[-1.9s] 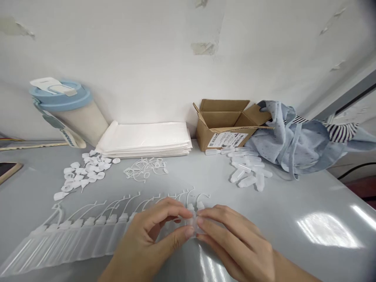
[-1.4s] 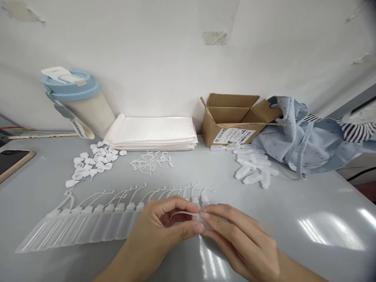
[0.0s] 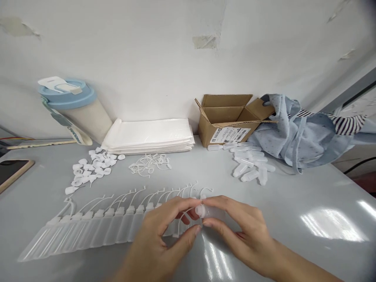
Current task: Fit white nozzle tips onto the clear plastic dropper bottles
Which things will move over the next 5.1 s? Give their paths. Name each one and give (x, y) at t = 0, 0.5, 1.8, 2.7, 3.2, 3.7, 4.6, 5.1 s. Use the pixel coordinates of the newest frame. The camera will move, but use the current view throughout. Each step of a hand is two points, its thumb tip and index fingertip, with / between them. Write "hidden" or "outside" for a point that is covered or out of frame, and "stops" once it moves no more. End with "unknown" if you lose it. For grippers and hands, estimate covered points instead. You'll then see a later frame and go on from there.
clear plastic dropper bottle: (211, 212) (208, 225) (223, 202) (218, 210) (215, 212) stops
white nozzle tip with strap: (191, 211) (192, 217) hidden (211, 190) (209, 191) (206, 190) stops
left hand: (197, 227)/(205, 207) (203, 225)/(202, 225) (218, 206)/(225, 187) (212, 221)/(216, 201) (155, 175)/(152, 167) (143, 179)/(142, 174) (130, 174)/(135, 171) (129, 175)/(132, 163)
right hand: (209, 219)/(202, 205) (199, 235)/(196, 211) (220, 186)/(215, 195) (220, 199)/(217, 209) (219, 198)/(216, 206) (221, 225)/(209, 205) (235, 169)/(232, 166) (247, 165)/(238, 162)

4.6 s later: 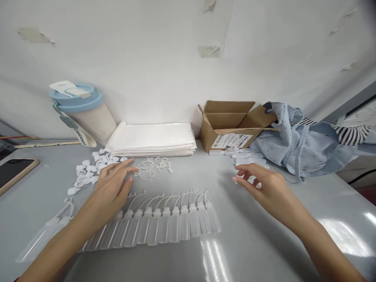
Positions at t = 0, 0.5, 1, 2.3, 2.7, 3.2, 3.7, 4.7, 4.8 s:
clear plastic dropper bottle: hidden hidden hidden (234, 173) (224, 177) (189, 227) (190, 235) (189, 247) (188, 252)
white nozzle tip with strap: hidden hidden hidden (133, 174) (135, 187) (181, 258) (181, 250) (172, 264) (180, 248)
left hand: (132, 177)/(136, 173) (130, 178)/(134, 165) (137, 180)/(139, 163) (133, 176)/(133, 176) (136, 184)/(139, 188) (176, 230)/(177, 231) (190, 244)/(178, 230) (191, 248)/(182, 273) (192, 251)/(181, 274)
right hand: (236, 176)/(233, 172) (248, 172)/(239, 168) (248, 178)/(236, 170) (238, 175)/(228, 170) (226, 178)/(219, 170) (204, 229)/(187, 222) (204, 236)/(190, 231) (201, 251)/(185, 245) (205, 256)/(185, 249)

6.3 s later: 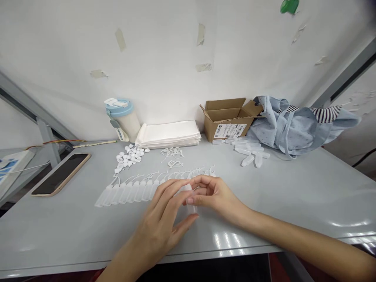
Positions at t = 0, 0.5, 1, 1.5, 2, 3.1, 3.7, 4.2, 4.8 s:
clear plastic dropper bottle: (190, 199) (173, 208) (135, 232) (133, 226) (134, 229) stops
white nozzle tip with strap: (176, 190) (162, 201) (150, 211) (144, 204) stops
clear plastic dropper bottle: hidden hidden hidden hidden hidden (239, 162) (199, 184) (203, 182) (200, 185)
white nozzle tip with strap: hidden hidden hidden hidden hidden (173, 160) (188, 176) (189, 179) (189, 182)
left hand: (192, 210)/(192, 195) (171, 218)/(175, 209) (133, 241)/(140, 219) (133, 235)/(142, 215) (144, 187)/(143, 183) (172, 160)/(172, 164) (183, 178)/(186, 181) (185, 180)/(187, 184) (188, 184)/(189, 188)
right hand: (187, 203)/(187, 188) (166, 221)/(171, 203) (197, 177)/(197, 174) (223, 154)/(222, 152) (240, 149)/(238, 151) (240, 165)/(231, 161) (200, 190)/(194, 181) (203, 189)/(197, 179) (203, 192)/(195, 176)

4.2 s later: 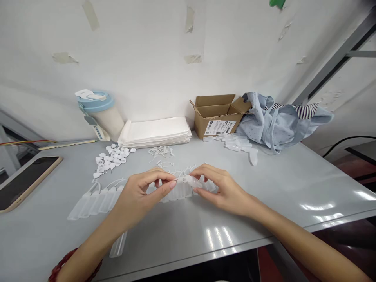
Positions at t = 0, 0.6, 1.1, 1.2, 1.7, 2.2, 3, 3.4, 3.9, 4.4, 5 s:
clear plastic dropper bottle: (194, 183) (192, 185) (192, 188) (191, 190) (186, 193) (160, 225) (127, 239) (126, 239) (126, 244) stops
white nozzle tip with strap: (180, 179) (180, 183) (185, 186) (189, 175) (175, 190) (162, 205) (142, 209) stops
left hand: (175, 182)/(178, 185) (178, 185)/(180, 190) (181, 204)/(189, 189) (183, 203)/(189, 183) (185, 198)/(193, 183) (155, 235)/(164, 212) (125, 248)/(139, 223) (122, 250)/(139, 223) (146, 181)/(153, 175) (156, 167)/(161, 167) (149, 172)/(162, 168)
right hand: (195, 190)/(189, 179) (195, 193)/(187, 176) (192, 197)/(184, 183) (193, 198)/(184, 184) (191, 196)/(178, 192) (191, 208)/(183, 203) (208, 166)/(206, 170) (213, 164)/(211, 165) (238, 142)/(236, 142) (243, 157)/(248, 153) (241, 156)/(239, 161)

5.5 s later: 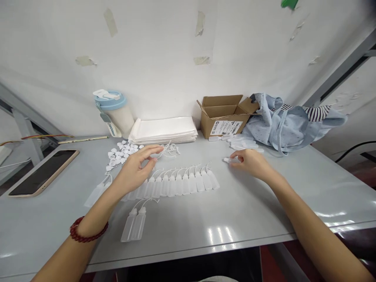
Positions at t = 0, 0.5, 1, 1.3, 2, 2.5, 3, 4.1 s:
clear plastic dropper bottle: (231, 161) (219, 162) (198, 187) (200, 187) (202, 187) (201, 198) (186, 219) (145, 226)
white nozzle tip with strap: (163, 150) (167, 156) (190, 181) (195, 181) (193, 180) (188, 189) (183, 199) (157, 200)
left hand: (158, 157)/(165, 151) (167, 160)/(170, 156) (187, 179)/(193, 180) (187, 183)/(198, 185) (187, 185)/(195, 184) (202, 208)/(200, 187) (183, 228)/(185, 208) (143, 235)/(152, 212)
right hand: (233, 163)/(231, 161) (216, 165)/(216, 163) (198, 196)/(194, 188) (200, 194)/(193, 184) (202, 189)/(193, 177) (200, 198)/(189, 190) (197, 225)/(176, 207) (207, 185)/(199, 181)

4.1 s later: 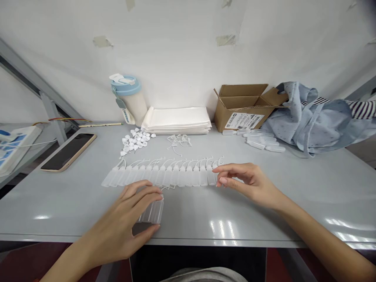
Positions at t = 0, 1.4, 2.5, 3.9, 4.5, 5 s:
clear plastic dropper bottle: hidden (256, 143) (214, 182) (216, 186) (213, 186) (215, 182)
white nozzle tip with strap: hidden (176, 152) (205, 174) (205, 175) (200, 176) (206, 172)
left hand: (153, 219)/(162, 199) (162, 156)/(174, 150) (205, 177)/(210, 175) (211, 182)/(209, 183) (212, 190)/(213, 184) (201, 178)/(205, 179)
right hand: (221, 180)/(212, 174) (256, 144)/(249, 139) (214, 189)/(208, 179) (213, 193)/(211, 181) (211, 198)/(207, 180) (212, 190)/(213, 176)

